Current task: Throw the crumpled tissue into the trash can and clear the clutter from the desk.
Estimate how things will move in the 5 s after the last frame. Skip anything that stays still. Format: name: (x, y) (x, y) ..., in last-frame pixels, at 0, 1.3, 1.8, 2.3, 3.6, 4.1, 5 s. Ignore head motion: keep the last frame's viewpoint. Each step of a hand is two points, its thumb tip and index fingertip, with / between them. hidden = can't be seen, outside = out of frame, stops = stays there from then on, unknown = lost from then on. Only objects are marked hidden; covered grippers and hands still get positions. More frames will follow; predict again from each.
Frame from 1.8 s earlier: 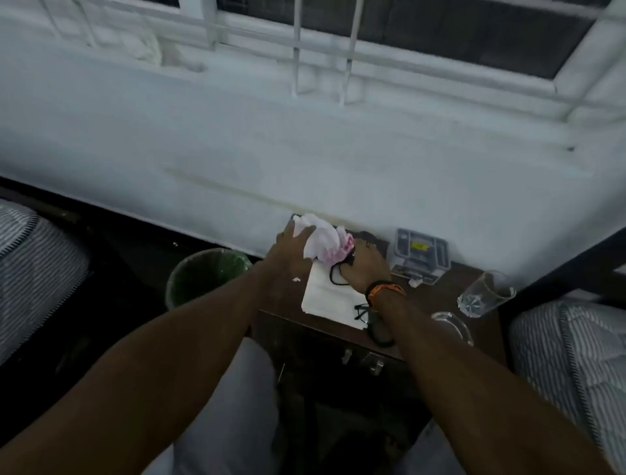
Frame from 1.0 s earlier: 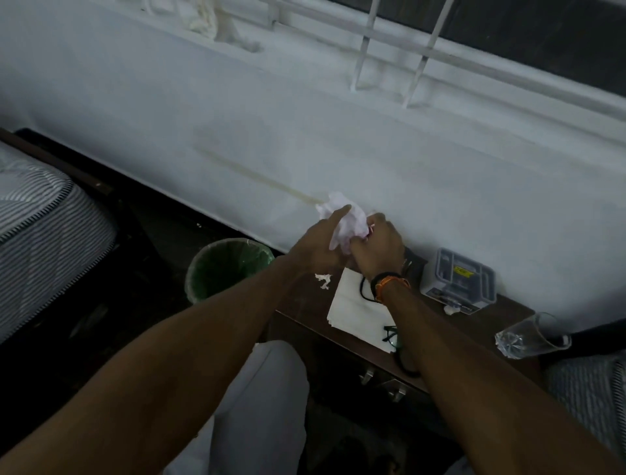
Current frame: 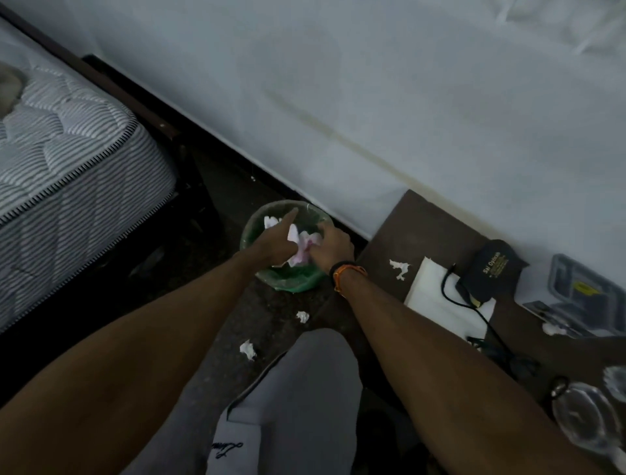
crumpled white and pink tissue: (298, 243) (285, 256) stops
small white tissue scrap: (399, 268) (399, 268) (399, 276) (424, 267) (508, 320) (434, 269) hidden
small white tissue scrap: (553, 329) (553, 329) (536, 329) outside hidden hidden hidden
left hand: (292, 248)/(292, 210) (398, 279)/(409, 262) (407, 287)/(407, 283) (441, 284)/(431, 280) (527, 342)/(528, 346) (448, 293)/(452, 285) (268, 246)/(273, 236)
right hand: (311, 241)/(317, 229) (562, 359)/(565, 336) (540, 333)/(543, 333) outside/(615, 355) outside (488, 304)/(487, 307) (296, 245)/(296, 231)

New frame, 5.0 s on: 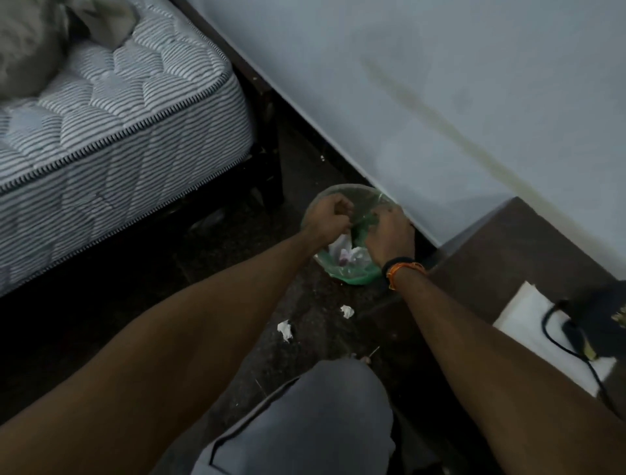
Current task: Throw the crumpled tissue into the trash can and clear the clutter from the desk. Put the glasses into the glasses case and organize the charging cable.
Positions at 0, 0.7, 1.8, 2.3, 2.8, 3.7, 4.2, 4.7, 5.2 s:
small white tissue scrap: (285, 330) (288, 314) (301, 252) hidden hidden hidden hidden hidden hidden
small white tissue scrap: (347, 311) (344, 302) (327, 245) (368, 246) hidden hidden hidden hidden hidden
black glasses case: (602, 321) (602, 321) (602, 321) (602, 321) (602, 321) (602, 321) outside outside outside
black-framed glasses: (622, 440) (622, 440) (622, 440) (622, 440) (622, 440) (622, 440) (609, 430) outside outside
left hand: (343, 223)/(351, 213) (297, 333)/(299, 319) (303, 257)/(308, 250) (353, 232)/(355, 212) (592, 287)/(599, 263) outside outside outside outside
right hand: (374, 229)/(376, 213) (331, 320)/(329, 308) (322, 248)/(318, 248) (389, 233)/(380, 223) (618, 316)/(601, 279) outside outside outside outside

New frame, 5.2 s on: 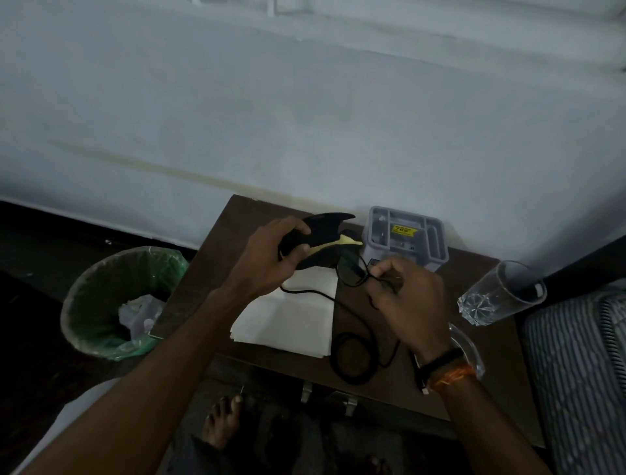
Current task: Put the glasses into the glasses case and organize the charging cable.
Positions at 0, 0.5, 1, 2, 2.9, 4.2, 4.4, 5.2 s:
black glasses case: (319, 241) (316, 245) (326, 260) (334, 262) (335, 259) (257, 222) (260, 221) (263, 223)
black-framed glasses: (364, 273) (341, 257) (322, 272) (330, 280) hidden hidden hidden hidden
left hand: (309, 247)/(308, 231) (311, 287)/(306, 225) (318, 304)/(324, 236) (315, 305)/(323, 237) (297, 240)/(311, 234) (241, 240)/(233, 223) (245, 242)/(234, 221) (262, 243)/(252, 217)
right hand: (370, 280)/(371, 278) (359, 254)/(357, 247) (340, 265)/(336, 259) (405, 233)/(402, 229) (372, 259)/(363, 247) (330, 266)/(336, 256) (333, 271)/(338, 263) (376, 302)/(372, 296)

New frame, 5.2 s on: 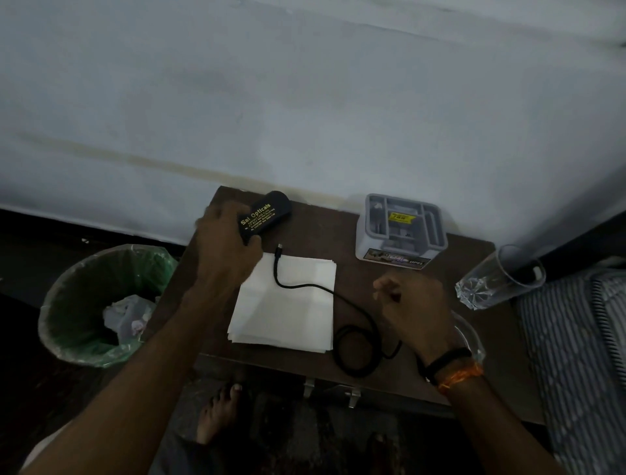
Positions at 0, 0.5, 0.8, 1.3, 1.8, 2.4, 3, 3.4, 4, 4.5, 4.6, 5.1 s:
black charging cable: (357, 347) (356, 344) (348, 340) (348, 311) (375, 297) (346, 263) (368, 250) (362, 255) (350, 255) (365, 269) (366, 263) (338, 230)
left hand: (256, 237)/(244, 210) (300, 281)/(300, 276) (325, 249)/(321, 256) (333, 231)/(354, 236) (349, 229)/(375, 215) (336, 228)/(346, 207) (363, 258)/(387, 255) (364, 251)/(389, 251) (353, 252)/(370, 230) (365, 265)/(382, 285) (365, 254)/(383, 274) (346, 233)/(363, 210)
right hand: (378, 293)/(374, 288) (371, 296)/(367, 292) (353, 282)/(360, 262) (367, 253)/(357, 261) (374, 249)/(358, 249) (349, 265)/(349, 285) (388, 240)/(381, 250) (386, 257)/(371, 253) (349, 281)/(351, 287) (403, 239)/(390, 242) (402, 236)/(384, 233) (354, 268)/(368, 290)

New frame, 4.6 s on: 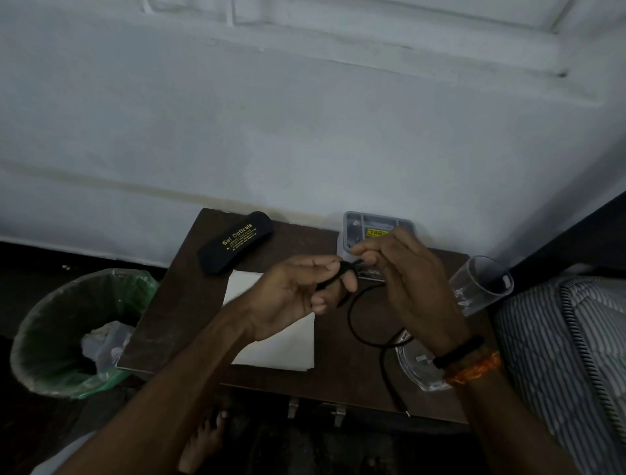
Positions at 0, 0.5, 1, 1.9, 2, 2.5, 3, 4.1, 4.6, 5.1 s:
black charging cable: (340, 277) (314, 247) (336, 258) (324, 259) (330, 262) (346, 274) (318, 270) (326, 298) (328, 313) (347, 284)
left hand: (337, 268)/(356, 287) (320, 249)/(336, 227) (334, 259)/(352, 262) (329, 260)/(340, 252) (335, 264)/(347, 260) (343, 267)/(364, 284) (320, 252)/(338, 254) (334, 272)/(342, 302) (334, 268)/(336, 310) (340, 281)/(342, 265)
right hand: (372, 250)/(356, 248) (330, 283)/(344, 304) (365, 258)/(361, 266) (326, 291)/(345, 312) (340, 285)/(350, 300) (373, 252)/(372, 269) (323, 305)/(330, 322) (336, 289)/(341, 288) (330, 287)/(340, 295) (361, 263)/(368, 271)

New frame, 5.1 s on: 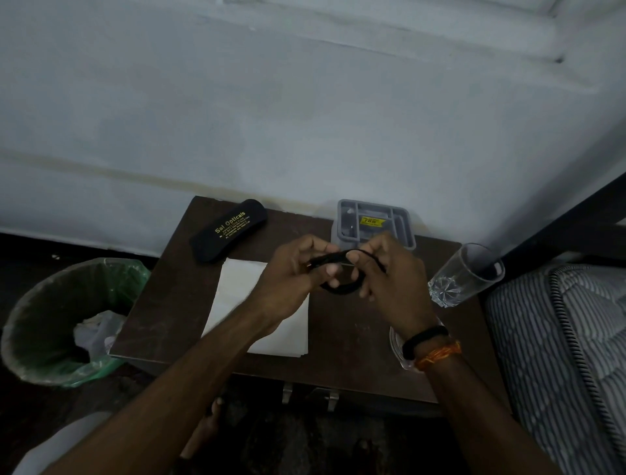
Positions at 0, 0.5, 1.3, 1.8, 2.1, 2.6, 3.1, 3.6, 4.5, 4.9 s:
black charging cable: (340, 271) (338, 284) (347, 282) (330, 269) (325, 267) (326, 265) (353, 278) (340, 277) (340, 274) (335, 272)
left hand: (334, 267)/(335, 252) (331, 273)/(334, 258) (338, 276)/(345, 257) (323, 258)/(321, 241) (319, 256)/(315, 240) (318, 251)/(317, 234) (346, 277)/(353, 255) (335, 269)/(341, 255) (339, 289)/(338, 264) (339, 288)/(349, 273)
right hand: (354, 250)/(362, 258) (360, 259)/(358, 268) (366, 249)/(364, 250) (340, 293)/(327, 258) (336, 272)/(341, 249) (342, 252)/(338, 249) (378, 233)/(377, 241) (363, 247)/(362, 258) (352, 274)/(352, 256) (344, 265)/(344, 249)

